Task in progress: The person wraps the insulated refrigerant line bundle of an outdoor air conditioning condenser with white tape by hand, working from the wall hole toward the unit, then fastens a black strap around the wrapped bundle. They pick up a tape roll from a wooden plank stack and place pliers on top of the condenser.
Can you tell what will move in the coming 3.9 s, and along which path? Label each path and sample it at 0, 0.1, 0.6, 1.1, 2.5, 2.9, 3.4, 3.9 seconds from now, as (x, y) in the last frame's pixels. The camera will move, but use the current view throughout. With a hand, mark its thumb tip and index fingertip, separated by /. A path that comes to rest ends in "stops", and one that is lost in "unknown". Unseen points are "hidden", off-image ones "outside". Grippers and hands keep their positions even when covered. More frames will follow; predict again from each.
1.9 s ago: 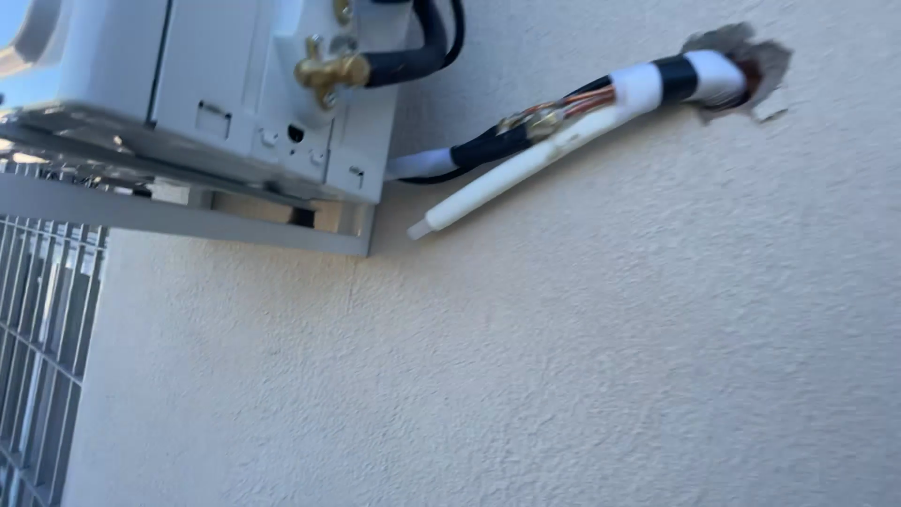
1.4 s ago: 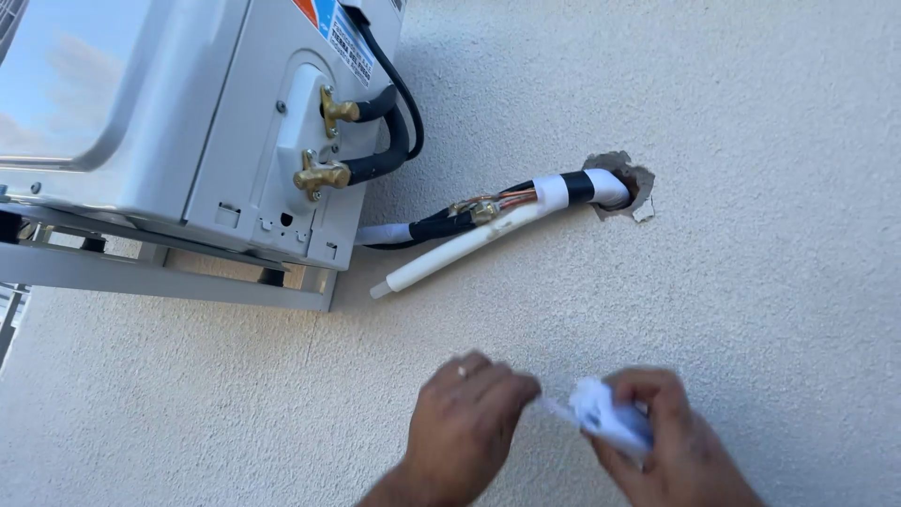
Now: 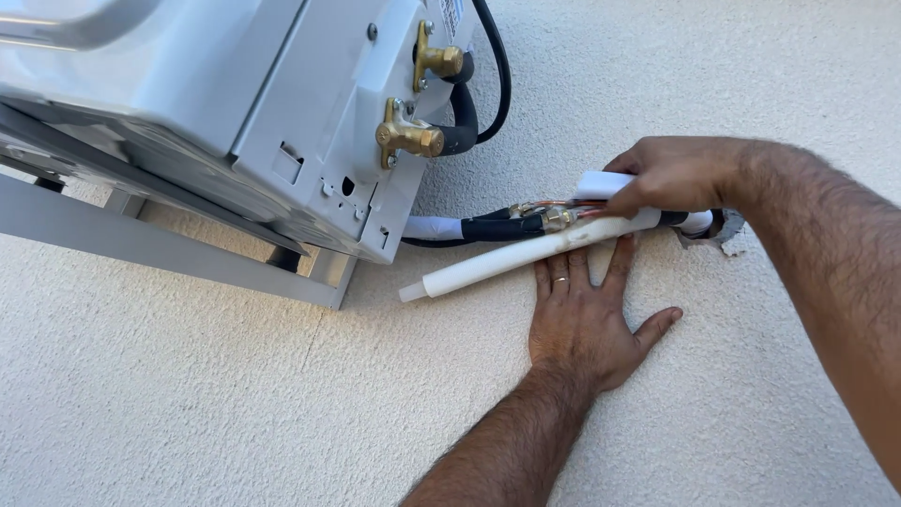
white tape roll: (602, 184) (595, 186) (601, 184) (631, 142) (628, 251) (582, 256) (611, 241) hidden
left hand: (685, 316)/(631, 232) (678, 309)/(627, 232) (599, 298)/(597, 280) (633, 228)/(624, 217) (582, 177)/(606, 178) (604, 253)/(594, 199) (581, 233)/(598, 194) (608, 200)/(584, 183)
right hand: (607, 206)/(612, 181) (580, 212)/(601, 199) (624, 198)/(611, 166) (646, 178)/(637, 133) (634, 251)/(633, 240) (598, 278)/(594, 256) (583, 259)/(591, 244) (547, 291)/(567, 233)

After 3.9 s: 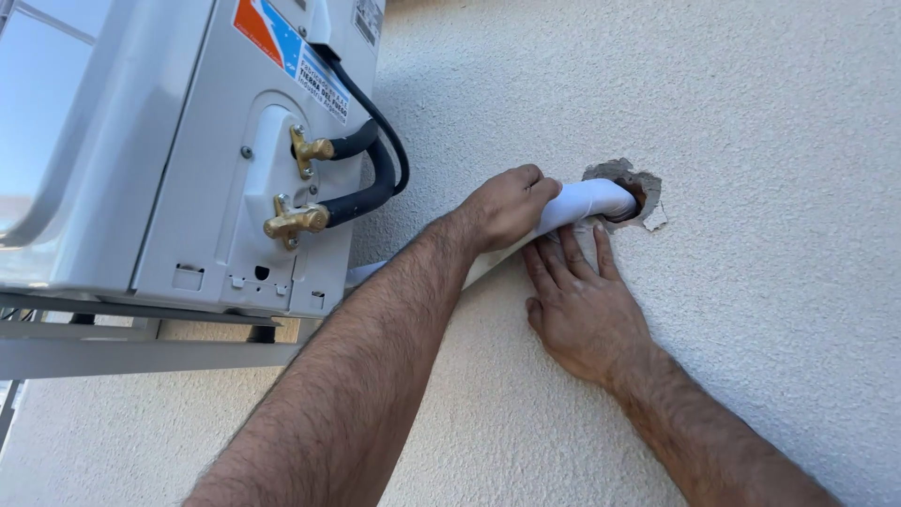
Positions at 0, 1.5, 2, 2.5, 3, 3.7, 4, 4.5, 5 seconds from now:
white tape roll: hidden (518, 174) (520, 176) (521, 195) (545, 217) (551, 241) (541, 227) (525, 205) (510, 184)
left hand: (555, 195)/(536, 183) (526, 176)/(507, 164) (540, 193)/(515, 183) (517, 229)/(496, 205) (520, 243)/(520, 224) (527, 274)/(531, 240) (518, 245)/(496, 194) (508, 272)/(498, 234) (518, 172)/(495, 205)
right hand: (523, 299)/(528, 237) (527, 243)/(543, 253) (542, 236)/(557, 192) (521, 250)/(553, 192) (526, 253)/(558, 187) (550, 267)/(541, 196) (546, 244)/(546, 196) (530, 236)/(532, 186) (514, 191)/(534, 172)

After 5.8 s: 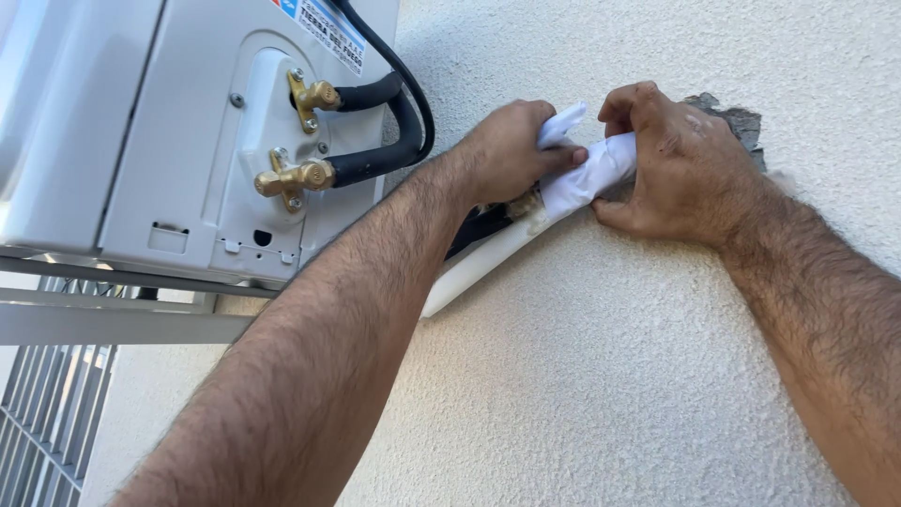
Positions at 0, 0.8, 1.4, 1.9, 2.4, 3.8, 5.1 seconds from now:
white tape roll: (559, 125) (611, 248) (584, 203) (562, 167) (533, 165) hidden (518, 184)
left hand: (583, 149)/(558, 153) (585, 291)/(580, 265) (549, 160)/(530, 195) (560, 169)/(538, 203) (561, 177)/(531, 166) (534, 187)/(528, 184) (509, 183)/(510, 186)
right hand: (601, 202)/(614, 106) (619, 264)/(596, 173) (577, 196)/(618, 162) (573, 194)/(604, 153) (554, 252)/(584, 173) (572, 210)/(618, 176) (564, 199)/(593, 168)

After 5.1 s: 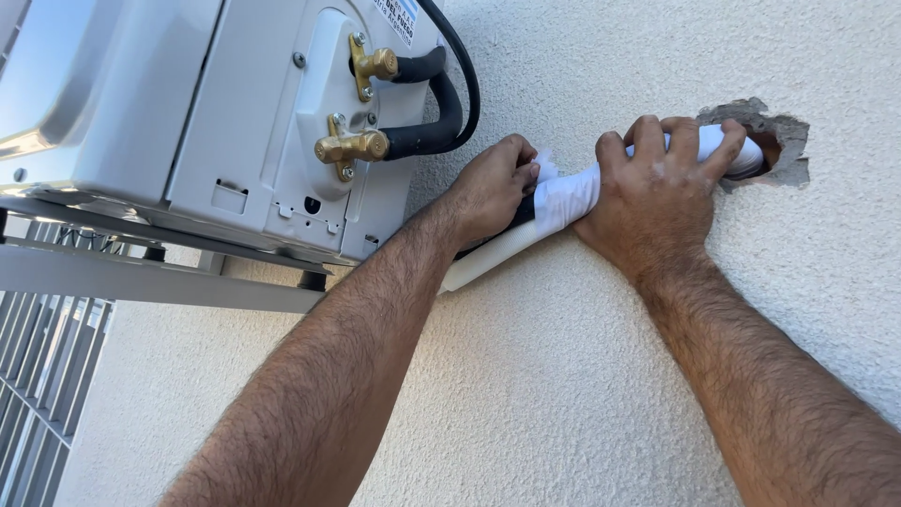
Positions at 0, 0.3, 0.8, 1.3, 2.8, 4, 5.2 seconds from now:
white tape roll: (541, 165) (530, 162) (505, 176) (567, 268) hidden hidden (487, 174)
left hand: (533, 163)/(532, 167) (544, 171)/(538, 162) (521, 188)/(507, 167) (551, 272)/(539, 264) (502, 265)/(484, 276) (500, 182)/(494, 203) (486, 199)/(481, 186)
right hand: (585, 184)/(618, 155) (582, 204)/(611, 161) (554, 242)/(581, 181) (578, 242)/(598, 189) (529, 218)/(542, 203) (501, 225)/(512, 182) (511, 246)/(515, 189)

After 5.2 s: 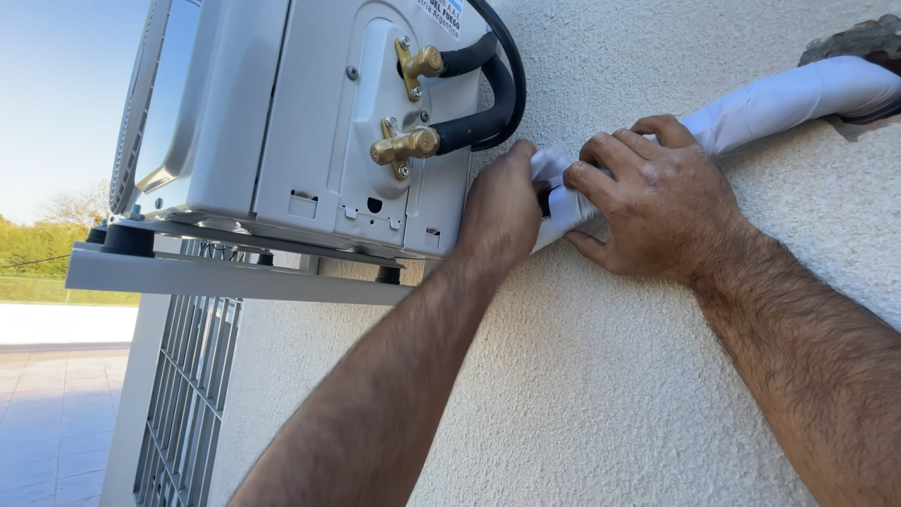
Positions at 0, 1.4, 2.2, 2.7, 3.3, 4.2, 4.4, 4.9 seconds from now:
white tape roll: (546, 161) (558, 262) hidden hidden hidden hidden hidden hidden
left hand: (547, 188)/(542, 173) (546, 251)/(554, 230) (610, 248)/(580, 257) (570, 253)/(530, 202) (544, 236)/(555, 196) (560, 191)/(559, 180) (565, 195)/(560, 188) (569, 193)/(566, 176)
right hand: (577, 234)/(576, 174) (567, 243)/(567, 245) (576, 267)/(587, 253) (564, 259)/(579, 266) (558, 255)/(567, 238) (664, 222)/(577, 189) (620, 221)/(577, 204) (663, 217)/(579, 185)

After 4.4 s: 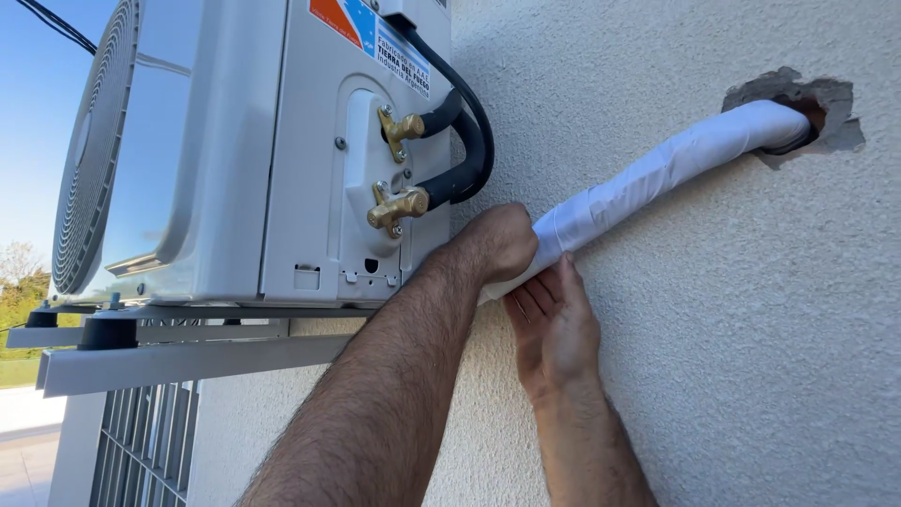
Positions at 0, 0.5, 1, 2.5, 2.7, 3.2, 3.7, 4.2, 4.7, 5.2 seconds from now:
white tape roll: hidden hidden hidden (611, 318) (616, 339) (625, 336) (622, 288) (605, 285) hidden hidden
left hand: (522, 232)/(517, 225) (526, 230)/(521, 214) (517, 242)/(520, 214) (580, 317)/(579, 293) (589, 319)/(593, 305) (561, 276)/(564, 249) (574, 290)/(569, 249) (604, 274)/(578, 228) (584, 274)/(571, 229) (576, 272)/(564, 238)
right hand: (576, 255)/(535, 241) (612, 248)/(535, 223) (633, 258)/(554, 241) (633, 302)/(615, 294) (646, 337)/(633, 326) (670, 337)/(632, 317) (647, 328)/(626, 267) (590, 328)/(620, 267) (576, 327)/(599, 260) (594, 324)/(605, 279)

